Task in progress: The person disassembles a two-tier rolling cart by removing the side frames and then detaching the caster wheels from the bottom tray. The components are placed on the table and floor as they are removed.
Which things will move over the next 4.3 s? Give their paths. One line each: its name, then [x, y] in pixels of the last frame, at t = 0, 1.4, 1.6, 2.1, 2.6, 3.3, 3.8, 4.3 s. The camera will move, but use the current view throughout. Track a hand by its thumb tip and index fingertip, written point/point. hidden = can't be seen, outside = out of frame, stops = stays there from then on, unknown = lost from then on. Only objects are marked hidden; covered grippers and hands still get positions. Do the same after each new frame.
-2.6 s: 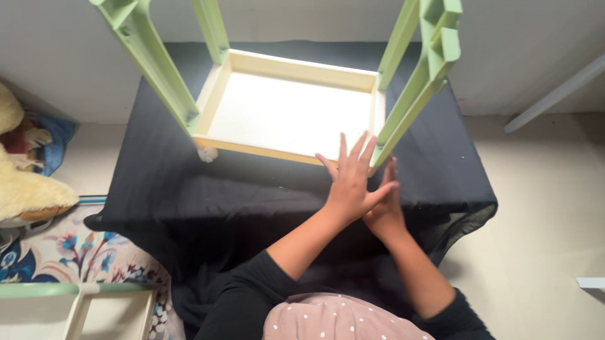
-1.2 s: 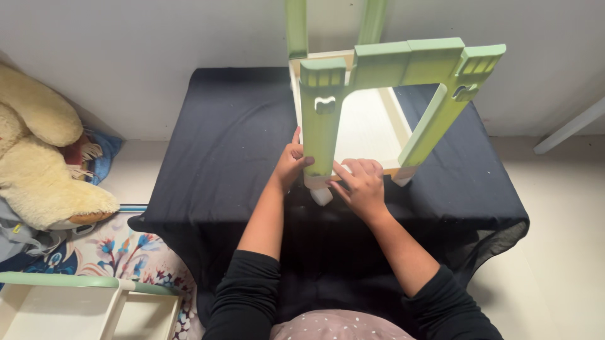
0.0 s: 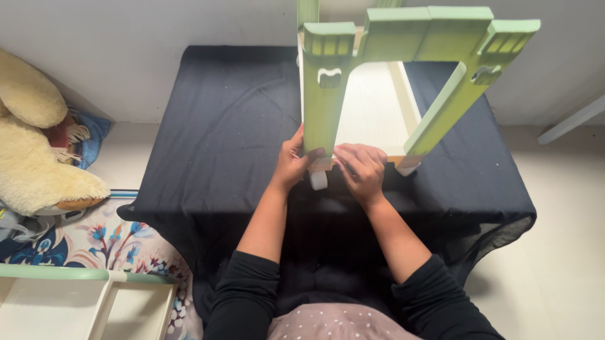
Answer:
cream wheeled cart tray: [361, 106] [352, 100] [353, 98] [358, 102] [365, 100] [365, 99] [358, 97] [347, 96]
green side frame post: [323, 94] [276, 58] [258, 68] [227, 107] [205, 120] [206, 127] [201, 130] [201, 130]
left hand: [323, 151]/[323, 129] [304, 99]/[311, 86] [297, 116]/[302, 104] [249, 157]/[240, 131] [211, 148]/[206, 131] [217, 159]/[193, 141] [375, 174]/[381, 164] [399, 154]/[393, 144]
right hand: [335, 159]/[335, 151] [331, 161]/[343, 151] [332, 161]/[343, 151] [337, 165]/[345, 153] [339, 161]/[348, 150] [339, 161]/[346, 151] [361, 161]/[371, 154] [424, 159]/[430, 145]

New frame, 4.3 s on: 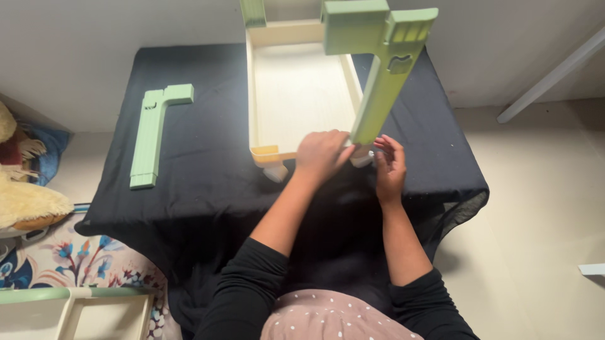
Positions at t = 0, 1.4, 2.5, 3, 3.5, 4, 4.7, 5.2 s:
cream wheeled cart tray: [302, 93] [295, 97] [302, 102] [302, 102] [302, 102] [296, 94] [299, 95] [317, 101]
green side frame post: [388, 83] [364, 78] [189, 127] [191, 128] [184, 124] [179, 133] stops
green side frame post: [318, 6] [318, 6] [318, 6] [318, 6] [318, 6] [318, 6] [386, 16] [449, 46]
green side frame post: [252, 11] [252, 11] [252, 11] [252, 11] [252, 11] [252, 11] [311, 4] [387, 18]
left hand: [352, 148]/[345, 139] [327, 146]/[330, 122] [186, 166]/[177, 152] [191, 168]/[185, 154] [192, 162]/[194, 154] [331, 163]/[333, 149] [324, 171]/[305, 164] [297, 166]/[300, 141]
right hand: [378, 151]/[384, 136] [350, 145]/[350, 125] [193, 182]/[199, 153] [203, 183]/[197, 158] [255, 190]/[242, 180] [330, 218]/[319, 215] [390, 173]/[378, 176] [402, 152]/[422, 135]

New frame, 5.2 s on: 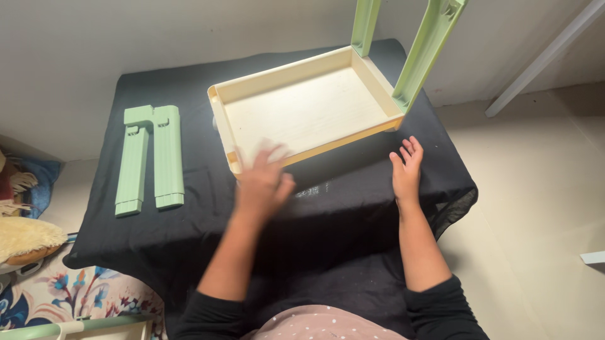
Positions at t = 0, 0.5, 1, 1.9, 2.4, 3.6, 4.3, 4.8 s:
cream wheeled cart tray: [304, 110] [300, 103] [292, 106] [304, 106] [316, 108] [308, 110] stops
green side frame post: [430, 49] [424, 53] [387, 92] [272, 112] [269, 102] [268, 94] [138, 109] [129, 149]
green side frame post: [366, 25] [366, 29] [393, 63] [372, 101] stops
left hand: [287, 178]/[289, 153] [332, 151]/[323, 133] [293, 142]/[285, 133] [273, 167]/[280, 165] [263, 157]/[260, 143] [268, 161]/[256, 145] [152, 174]/[131, 157] [145, 185]/[129, 177]
right hand: [394, 155]/[412, 137] [398, 150]/[416, 129] [360, 168]/[372, 138] [291, 179]/[289, 157] [287, 160]/[283, 140] [284, 158]/[278, 139] [170, 185]/[161, 153] [147, 197]/[141, 177]

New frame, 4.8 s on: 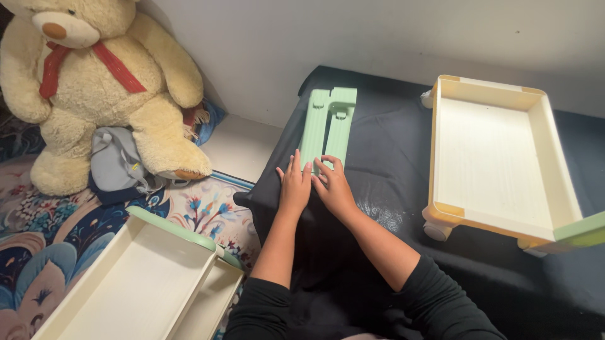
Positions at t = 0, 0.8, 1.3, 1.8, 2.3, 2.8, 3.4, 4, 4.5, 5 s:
cream wheeled cart tray: [498, 162] [498, 162] [498, 162] [497, 161] [461, 153] [467, 152] [475, 155] stops
green side frame post: [314, 130] [314, 135] [317, 143] stops
green side frame post: [581, 233] [581, 233] [581, 233] [581, 233] [541, 181] [555, 180] [579, 169] [415, 139] [348, 133] [338, 131]
left hand: [310, 165]/[297, 151] [305, 168]/[300, 153] [416, 218]/[424, 198] [573, 268]/[585, 226] [502, 226]/[511, 204] [510, 226]/[517, 208] [519, 222]/[532, 192] [389, 200]/[386, 174] [334, 174]/[328, 159] [331, 172]/[327, 156]
right hand: [312, 178]/[314, 159] [314, 190]/[312, 167] [422, 223]/[425, 208] [591, 251]/outside [524, 234]/[535, 215] [531, 231]/[533, 216] [548, 229]/[578, 208] [405, 211]/[424, 180] [339, 181]/[353, 156] [335, 183]/[340, 160]

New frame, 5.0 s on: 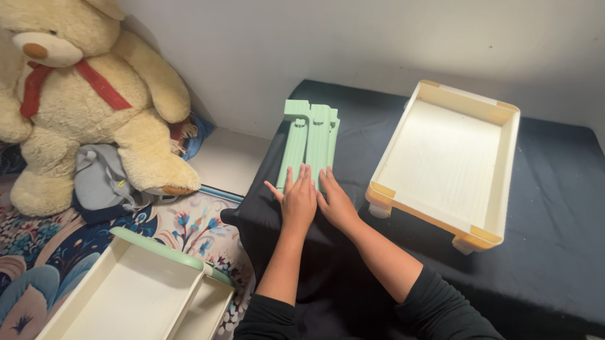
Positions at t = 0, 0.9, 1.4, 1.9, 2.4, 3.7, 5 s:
cream wheeled cart tray: [448, 161] [448, 161] [451, 161] [457, 158] [457, 156] [460, 189] [449, 186]
green side frame post: [319, 142] [329, 149] stops
white caster wheel: [464, 246] hidden hidden hidden [458, 203] [536, 271] [500, 252]
left hand: [312, 182]/[308, 167] [399, 217]/[401, 193] [492, 263]/[506, 232] [515, 248]/[529, 219] [448, 190]/[426, 158] [411, 245]/[402, 217] [506, 267]/[503, 242]
right hand: [317, 193]/[322, 171] [428, 238]/[438, 219] [461, 265]/[499, 243] [468, 266]/[518, 249] [424, 261]/[475, 238] [521, 277]/[532, 257] [505, 268]/[513, 244]

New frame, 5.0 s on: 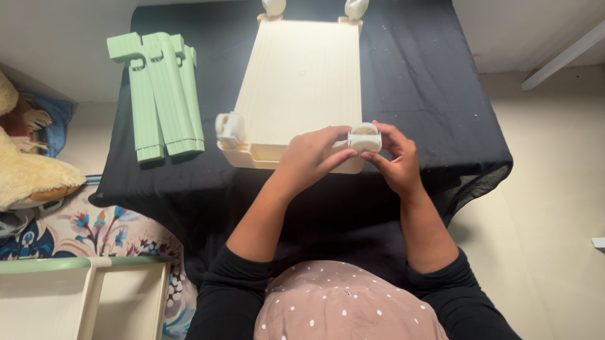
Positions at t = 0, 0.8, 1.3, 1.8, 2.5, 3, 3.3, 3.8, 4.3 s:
white caster wheel: [365, 139] [371, 146] [369, 150] [369, 151] hidden hidden hidden [361, 155] [345, 158]
left hand: [355, 153]/[350, 130] [363, 161]/[354, 137] [362, 164]/[355, 140] [364, 167]/[357, 138] [390, 161]/[366, 139] [380, 150]/[369, 146] [382, 153]/[369, 150] [379, 163]/[359, 145] [331, 170]/[325, 154]
right hand: [361, 153]/[365, 128] [370, 159]/[372, 136] [368, 163]/[369, 141] [365, 169]/[380, 136] [334, 158]/[336, 137] [337, 161]/[341, 138] [336, 163]/[340, 138] [339, 185]/[359, 125] [342, 172]/[346, 145]

